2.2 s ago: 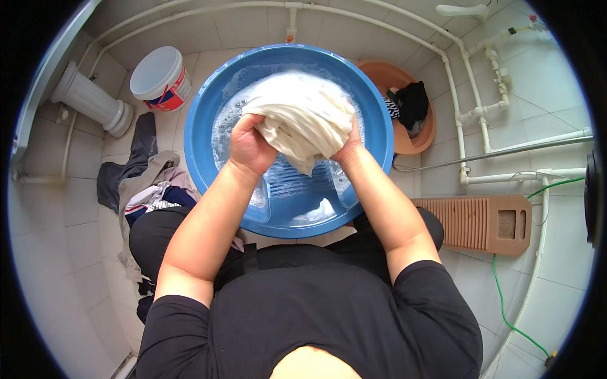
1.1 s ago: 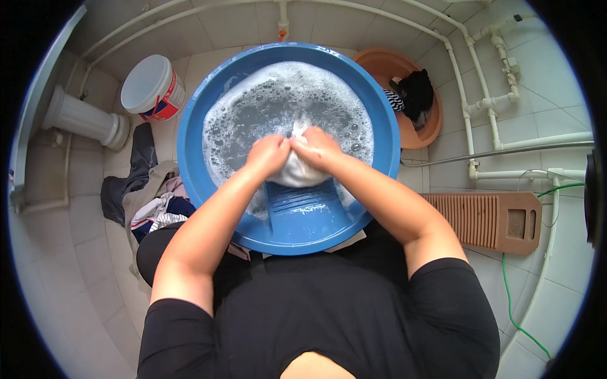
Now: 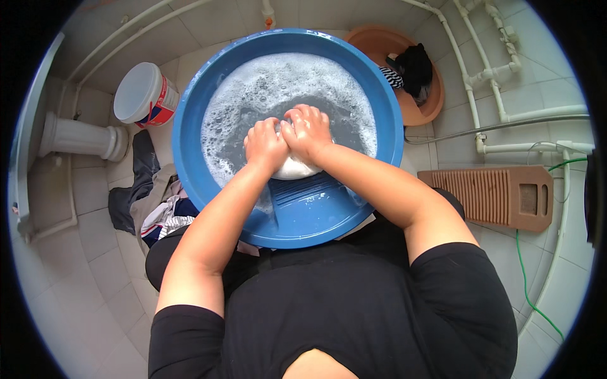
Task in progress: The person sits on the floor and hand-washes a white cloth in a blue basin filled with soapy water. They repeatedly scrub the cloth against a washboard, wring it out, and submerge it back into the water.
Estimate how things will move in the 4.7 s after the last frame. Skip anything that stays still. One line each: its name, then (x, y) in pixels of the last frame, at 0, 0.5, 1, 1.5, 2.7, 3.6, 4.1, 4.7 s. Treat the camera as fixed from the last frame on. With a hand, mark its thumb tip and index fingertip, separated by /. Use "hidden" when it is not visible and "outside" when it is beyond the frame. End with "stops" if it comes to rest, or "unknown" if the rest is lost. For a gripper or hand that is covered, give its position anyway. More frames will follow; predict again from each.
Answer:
white cloth: (294, 161) (295, 176) (297, 178) (295, 167) (278, 132) (274, 117) (284, 160) (298, 182)
left hand: (282, 130)/(278, 130) (293, 164)/(286, 154) (298, 184)/(290, 172) (287, 172)/(278, 154) (231, 124)/(237, 125) (237, 129)/(229, 127) (257, 123)/(257, 125) (293, 171)/(287, 154)
right hand: (283, 127)/(291, 123) (293, 154)/(299, 152) (303, 179)/(305, 169) (294, 166)/(299, 151) (315, 116)/(316, 111) (300, 94)/(309, 93) (291, 124)/(290, 123) (298, 167)/(303, 156)

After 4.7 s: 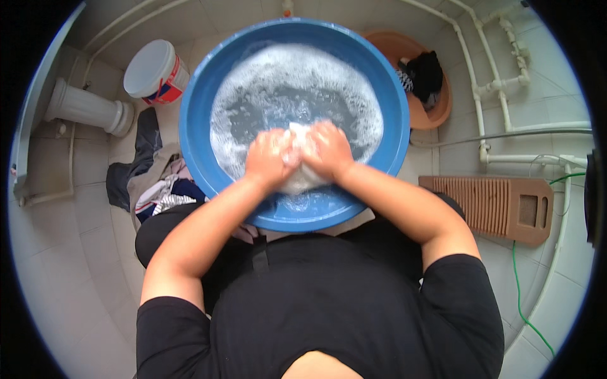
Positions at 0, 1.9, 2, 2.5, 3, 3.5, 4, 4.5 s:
white cloth: (300, 166) (278, 148) stops
white bucket with red label: (156, 73) (152, 74) (155, 72) (189, 50) (260, 35) (256, 33) stops
left hand: (297, 154)/(292, 137) (157, 83)/(159, 90) (158, 80)/(161, 94) (195, 67)/(188, 73) (262, 60)/(250, 51) (268, 62)/(258, 50) stops
right hand: (301, 150)/(307, 141) (312, 155)/(310, 127) (314, 156)/(313, 128) stops

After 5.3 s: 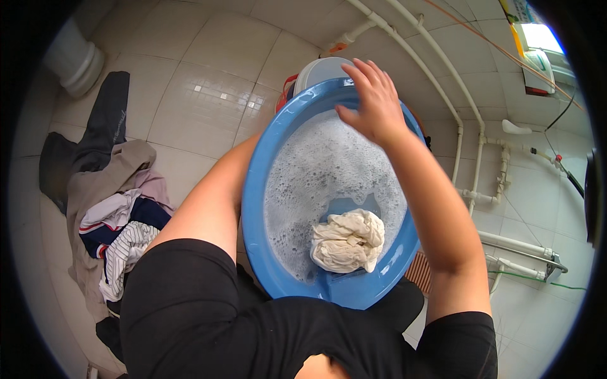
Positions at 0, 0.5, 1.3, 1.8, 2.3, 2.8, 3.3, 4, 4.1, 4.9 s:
white cloth: (347, 242) (347, 242) (344, 242) (336, 231) (344, 209) (327, 183) (366, 209) (346, 242) (348, 223) (351, 246)
white bucket with red label: (316, 75) (305, 84) (330, 67) hidden hidden hidden hidden hidden hidden hidden
left hand: (323, 107)/(313, 89) (318, 105)/(308, 92) (253, 104)/(247, 107) (325, 207)/(298, 181) (315, 182)/(299, 163) (298, 158)/(280, 148) (347, 220)/(331, 187) (343, 218)/(336, 210) (343, 200)/(334, 192) (347, 233)/(340, 224)
right hand: (344, 109)/(349, 71) (343, 100)/(351, 82) (359, 240)/(366, 211) (349, 217)/(351, 198) (376, 187)/(380, 171) (353, 176)/(352, 164) (395, 183)/(386, 187) (350, 228)/(350, 227) (353, 201)/(354, 193) (356, 239)/(358, 230)

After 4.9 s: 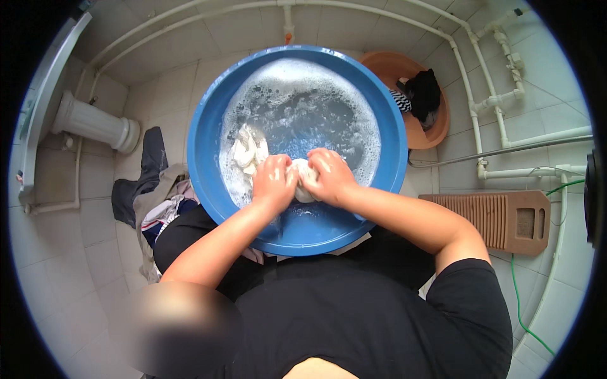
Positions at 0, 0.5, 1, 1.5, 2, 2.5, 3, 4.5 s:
white cloth: (298, 178) (295, 170) (288, 156) (305, 145) (298, 131) (296, 131) (304, 117) (312, 181)
left hand: (296, 169)/(290, 163) (291, 158)/(286, 153) (280, 128)/(279, 131) (261, 147)/(252, 144) (269, 157)/(259, 135) (271, 153)/(273, 144) (283, 121)/(297, 94) (305, 163)/(299, 155)
right hand: (306, 172)/(313, 166) (301, 160)/(309, 155) (300, 134)/(309, 132) (358, 113)/(356, 109) (328, 149)/(325, 131) (320, 142)/(324, 132) (308, 139)/(313, 113) (314, 170)/(318, 165)

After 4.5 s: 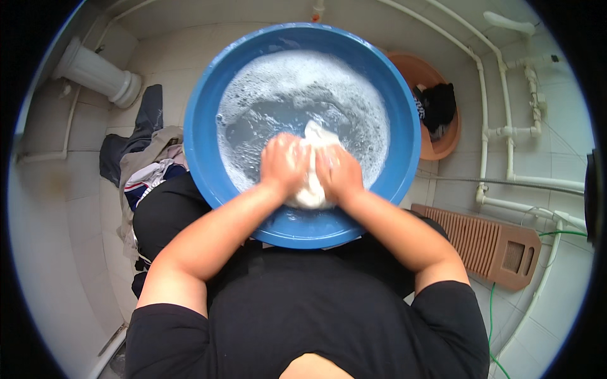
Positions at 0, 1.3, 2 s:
white cloth: (312, 169) (309, 178) (316, 151)
left hand: (308, 149)/(303, 139) (305, 165)/(300, 163) (299, 149)/(286, 127)
right hand: (317, 158)/(322, 154) (306, 179)/(314, 167) (328, 148)/(338, 135)

